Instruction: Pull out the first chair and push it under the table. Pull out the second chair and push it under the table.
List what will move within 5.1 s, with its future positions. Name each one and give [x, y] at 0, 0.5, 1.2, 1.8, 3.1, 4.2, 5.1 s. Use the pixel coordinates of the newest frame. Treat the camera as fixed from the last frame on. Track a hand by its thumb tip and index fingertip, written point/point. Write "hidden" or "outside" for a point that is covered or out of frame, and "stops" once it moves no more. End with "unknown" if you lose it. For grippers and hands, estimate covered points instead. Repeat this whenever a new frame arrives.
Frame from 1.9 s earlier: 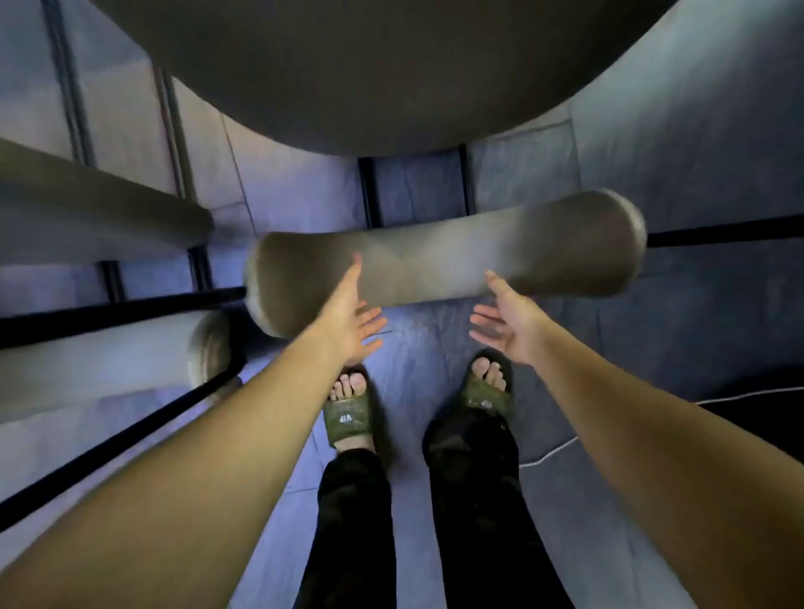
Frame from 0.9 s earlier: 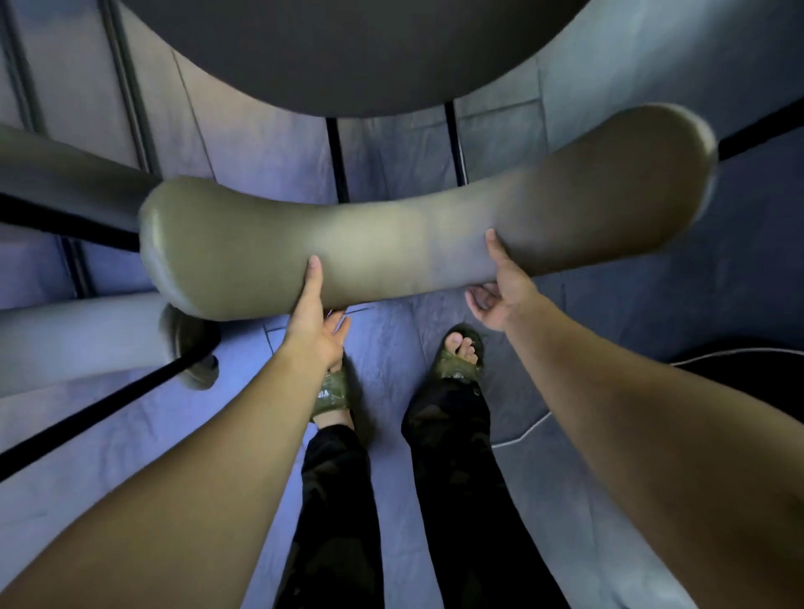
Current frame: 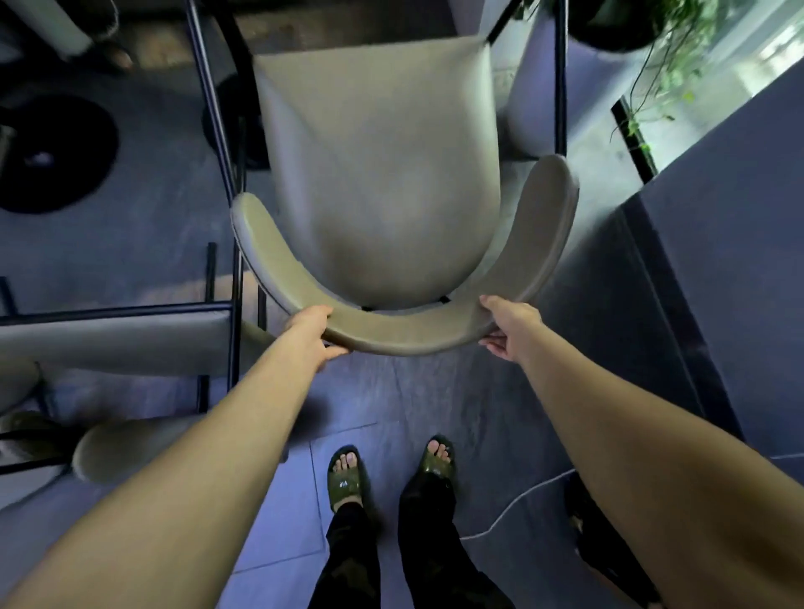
beige padded chair with black metal frame: [392, 220] [387, 195] [377, 148] [375, 150] hidden hidden [378, 162]
beige padded chair with black metal frame: [132, 370] [132, 370] [132, 370] [132, 370] [132, 370] [196, 390] [46, 352]
left hand: [338, 309]/[330, 314] [328, 264]/[320, 270] [310, 169]/[301, 184] [296, 162]/[304, 198] [141, 445]/[156, 464] [133, 438]/[153, 453] outside
right hand: [475, 299]/[487, 314] [478, 246]/[482, 261] [466, 161]/[461, 172] [435, 148]/[437, 205] [215, 447]/[212, 465] [221, 432]/[230, 449] [96, 449]/[125, 469]

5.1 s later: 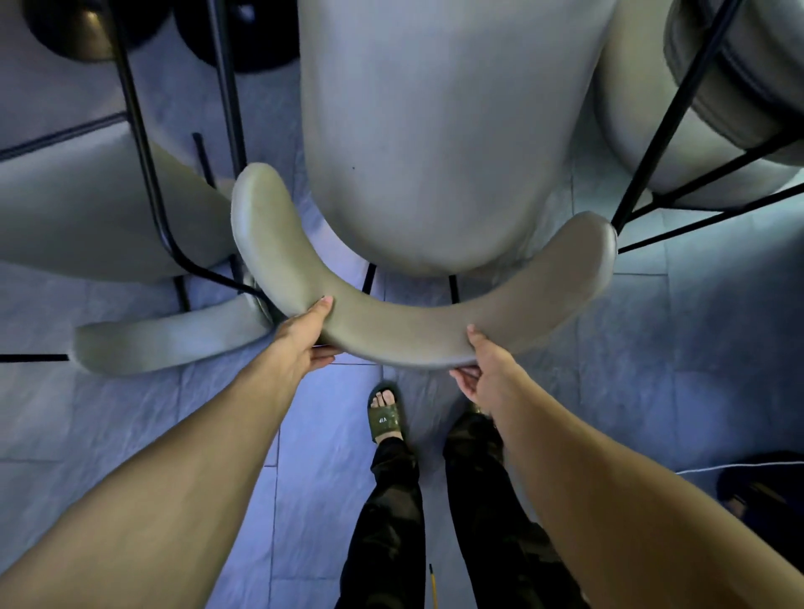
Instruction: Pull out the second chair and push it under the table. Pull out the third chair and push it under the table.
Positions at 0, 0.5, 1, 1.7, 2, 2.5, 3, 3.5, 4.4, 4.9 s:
beige padded chair with black metal frame: [427, 213] [429, 39] outside outside outside outside [487, 106] stops
beige padded chair with black metal frame: [119, 245] [119, 245] [119, 245] [119, 245] [119, 245] [119, 245] [119, 245] [119, 245] [220, 293] [216, 291]
left hand: [334, 295]/[327, 309] [327, 222]/[321, 239] [332, 130]/[319, 158] [323, 30]/[322, 50] [319, 8]/[324, 27] outside/[335, 33] outside [58, 325]/[65, 339] [172, 343]/[189, 356] [168, 342]/[185, 350]
right hand: [460, 324]/[461, 350] [492, 239]/[500, 265] [495, 153]/[499, 177] [501, 62]/[499, 71] [507, 49]/[504, 57] [518, 11]/[507, 74] [67, 60]/[76, 137] [120, 280]/[125, 311] [230, 327]/[234, 350] [230, 325]/[228, 338]

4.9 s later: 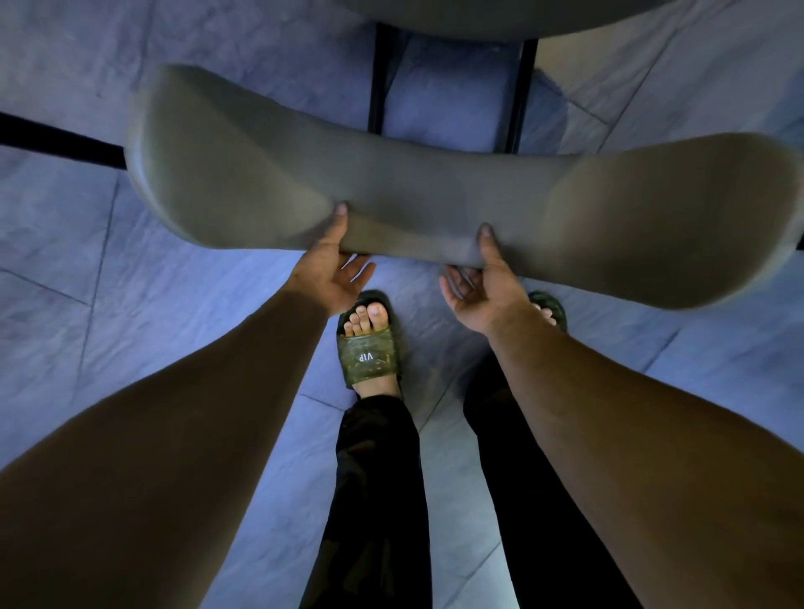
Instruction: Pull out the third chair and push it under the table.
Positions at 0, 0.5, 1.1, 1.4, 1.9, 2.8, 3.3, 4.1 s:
beige padded chair with black metal frame: [459, 119] outside hidden hidden hidden hidden hidden hidden
left hand: [351, 204]/[364, 226] [208, 43]/[253, 110] unknown
right hand: [480, 225]/[466, 250] [616, 162]/[577, 227] unknown

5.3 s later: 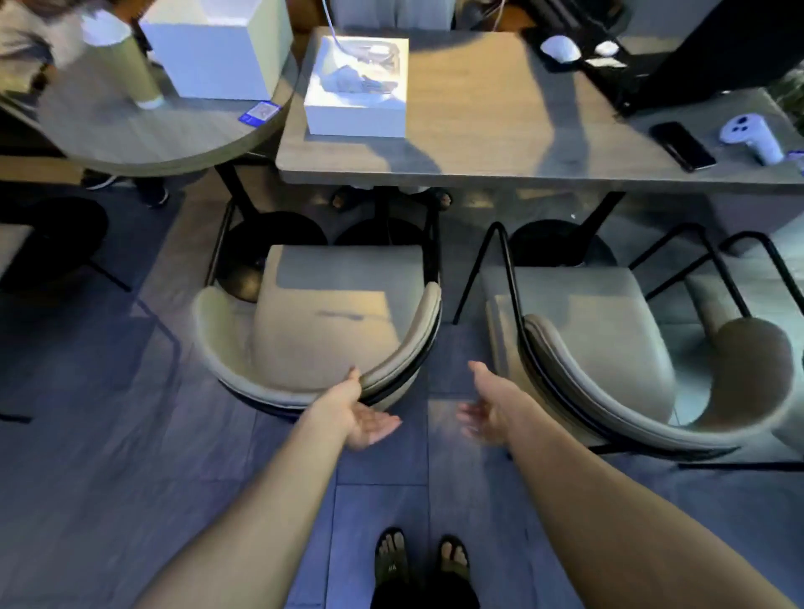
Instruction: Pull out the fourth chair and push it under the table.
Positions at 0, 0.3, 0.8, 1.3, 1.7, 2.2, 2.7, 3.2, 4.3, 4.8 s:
beige padded chair with black metal frame: [773, 339] [773, 339] [773, 339] [773, 339] [773, 339] [773, 339] [773, 339] [773, 339] outside outside
beige padded chair with black metal frame: [616, 358] [601, 362] [572, 363] [576, 369] [545, 352] [530, 340] [524, 338] [526, 337] [504, 330] [504, 330]
left hand: [363, 362]/[382, 404] [497, 360]/[493, 386] [637, 361]/[603, 378] [608, 377]/[586, 385] [553, 358]/[540, 363] [528, 335]/[512, 345] [515, 328]/[496, 337] [517, 323]/[501, 333] outside outside
right hand: [470, 359]/[461, 394] [639, 393]/[636, 404] [741, 404]/[730, 412] [754, 417]/[745, 422] [696, 389]/[688, 389] [659, 368]/[666, 371] [650, 370]/[648, 371] [639, 364]/[638, 373] outside outside

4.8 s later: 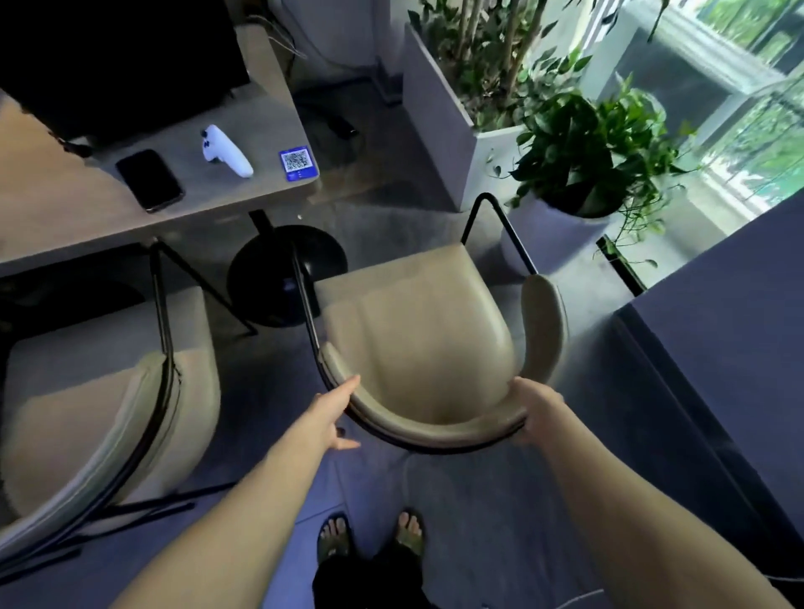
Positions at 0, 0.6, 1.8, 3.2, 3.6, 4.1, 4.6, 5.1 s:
beige padded chair with black metal frame: [430, 345] [431, 358] [335, 346] [342, 335] [350, 334] stops
beige padded chair with black metal frame: [100, 414] [100, 414] [100, 414] [100, 414] [95, 432] [97, 433] [94, 428] [93, 425]
left hand: [364, 372]/[340, 394] [368, 391]/[366, 399] [219, 374]/[221, 378] [161, 404]/[169, 412] [141, 446]/[119, 410] [143, 440]/[140, 417] stops
right hand: [501, 380]/[534, 393] [501, 412]/[518, 414] [365, 380]/[380, 378] [344, 389]/[352, 418] [193, 425]/[233, 393] [221, 418]/[233, 403] [221, 415]/[235, 403] [213, 427]/[237, 405]

